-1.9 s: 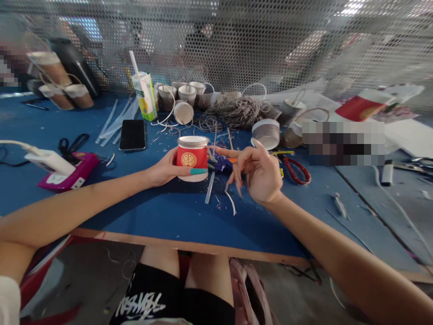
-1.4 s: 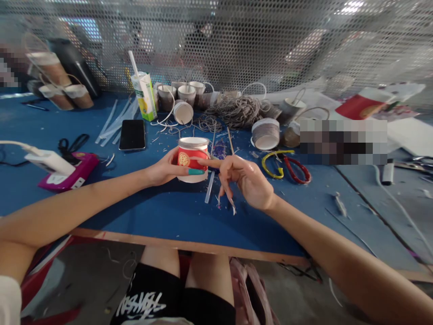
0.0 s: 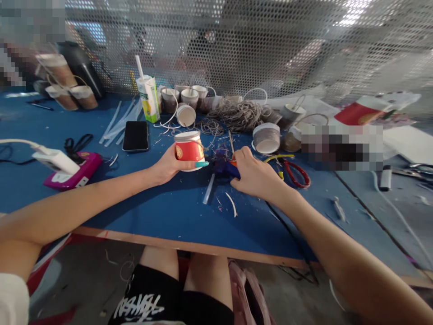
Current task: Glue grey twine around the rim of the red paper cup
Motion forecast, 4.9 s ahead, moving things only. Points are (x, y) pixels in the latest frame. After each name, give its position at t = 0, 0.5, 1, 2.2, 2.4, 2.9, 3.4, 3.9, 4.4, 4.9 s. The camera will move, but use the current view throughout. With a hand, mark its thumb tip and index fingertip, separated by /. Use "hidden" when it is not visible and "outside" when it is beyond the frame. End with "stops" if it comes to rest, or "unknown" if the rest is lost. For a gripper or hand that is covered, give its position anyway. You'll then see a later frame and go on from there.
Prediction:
blue hot glue gun: (224, 165) (269, 143) (252, 157) stops
right hand: (236, 177)/(233, 164) (247, 137)/(245, 153) (225, 160)/(230, 175) (223, 160)/(232, 178) (224, 159)/(232, 180) (223, 157)/(234, 178) (224, 157)/(234, 177) (225, 156)/(235, 176) (224, 157)/(229, 173) (225, 155)/(234, 177)

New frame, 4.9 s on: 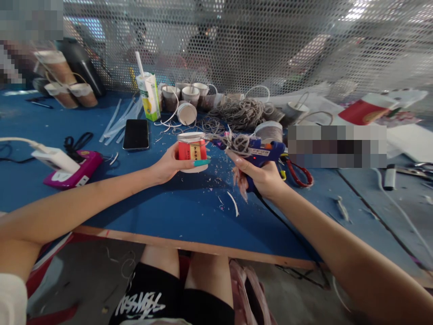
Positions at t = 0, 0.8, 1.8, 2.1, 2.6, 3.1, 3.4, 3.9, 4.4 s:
blue hot glue gun: (256, 154) (256, 154) (256, 154) (256, 154) (256, 153) (248, 147) (232, 160) (229, 159) (229, 159)
left hand: (198, 164)/(198, 144) (197, 165)/(199, 143) (196, 164)/(196, 143) (197, 162)/(198, 142) (197, 163)/(199, 143) (201, 160)/(191, 142) (204, 163)/(191, 143) (207, 168)/(190, 147) (207, 171)/(192, 146)
right hand: (228, 154)/(237, 176) (230, 154)/(237, 175) (231, 151)/(240, 177) (231, 151)/(242, 176) (232, 152)/(241, 176) (223, 156)/(243, 152) (220, 178)/(237, 151) (218, 166)/(227, 166) (210, 166)/(214, 169)

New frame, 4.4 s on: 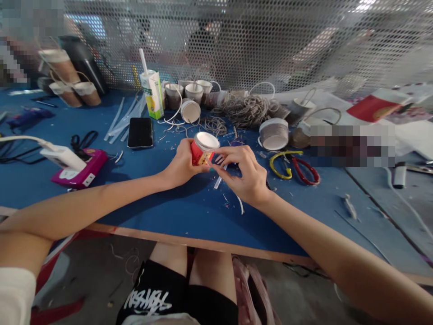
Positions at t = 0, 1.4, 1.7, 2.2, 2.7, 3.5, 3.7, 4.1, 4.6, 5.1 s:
red paper cup: (204, 150) (197, 143) (199, 145) (202, 148) (203, 150) (206, 152) stops
left hand: (212, 170)/(197, 144) (209, 152)/(195, 137) (199, 144)/(201, 139) (206, 152)/(205, 143) (207, 153)/(206, 141) (216, 173)/(207, 146) (216, 175)/(207, 146) (212, 173)/(209, 144) (209, 175)/(213, 147) (212, 171)/(208, 147)

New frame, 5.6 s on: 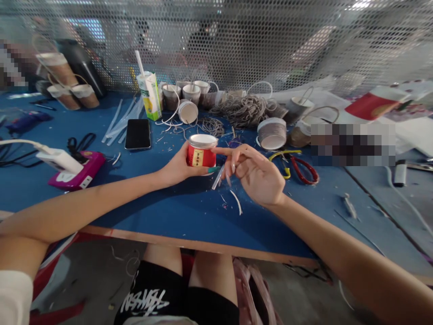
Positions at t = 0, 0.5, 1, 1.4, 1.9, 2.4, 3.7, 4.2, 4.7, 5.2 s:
left hand: (210, 172)/(203, 146) (212, 168)/(198, 147) (209, 167)/(194, 147) (207, 168)/(194, 146) (208, 168)/(195, 147) (207, 168)/(195, 146) (209, 165)/(193, 150) (207, 170)/(202, 144) (205, 172)/(205, 146) (207, 172)/(210, 145)
right hand: (252, 150)/(240, 164) (242, 159)/(230, 169) (223, 174)/(213, 181) (216, 184)/(213, 185) (227, 177)/(213, 178) (222, 177)/(211, 182) (235, 170)/(232, 168) (255, 152)/(243, 164) (248, 156)/(239, 164) (251, 151)/(239, 155)

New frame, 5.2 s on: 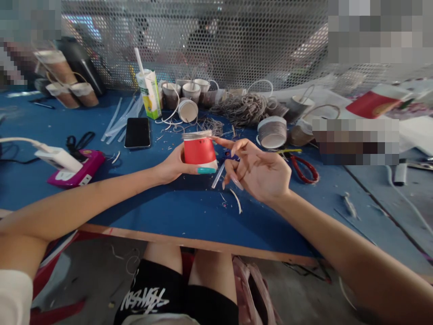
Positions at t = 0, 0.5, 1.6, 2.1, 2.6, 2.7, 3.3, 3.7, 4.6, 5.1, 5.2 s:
red paper cup: (200, 152) (193, 143) (197, 146) (198, 148) (198, 148) (198, 148) (197, 147) stops
blue hot glue gun: (232, 157) (236, 158) (263, 151) stops
left hand: (207, 170)/(210, 144) (202, 157)/(200, 136) (198, 154)/(204, 140) (200, 154)/(204, 140) (200, 156)/(204, 140) (201, 156)/(204, 140) (198, 154)/(203, 139) (199, 158)/(201, 140) stops
right hand: (251, 149)/(239, 153) (239, 173)/(242, 155) (233, 151)/(247, 176) (230, 156)/(246, 175) (232, 158)/(247, 176) (232, 160)/(247, 176) stops

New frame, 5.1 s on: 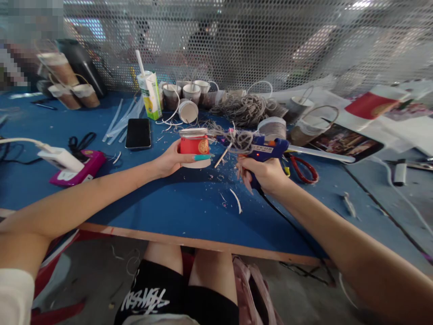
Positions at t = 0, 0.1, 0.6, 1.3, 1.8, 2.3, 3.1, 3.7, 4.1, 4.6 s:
red paper cup: (195, 148) (195, 148) (195, 148) (196, 146) (197, 148) (199, 151) (201, 151) (203, 153) (200, 148) (200, 151)
blue hot glue gun: (261, 152) (261, 152) (262, 150) (240, 163) (235, 168) stops
left hand: (199, 159)/(202, 140) (199, 158)/(203, 141) (199, 157)/(203, 140) (197, 148)/(201, 138) (185, 145)/(205, 139) (184, 149)/(203, 141) (211, 172)/(208, 142) (213, 174)/(204, 147) (209, 167)/(201, 142) (205, 168)/(203, 144)
right hand: (235, 161)/(249, 177) (235, 161)/(248, 177) (235, 157)/(249, 173) (219, 175)/(242, 140) (226, 184)/(217, 170) (239, 158)/(233, 159) (232, 166)/(228, 170) (214, 179)/(208, 181) (238, 160)/(225, 181) (232, 165)/(217, 182)

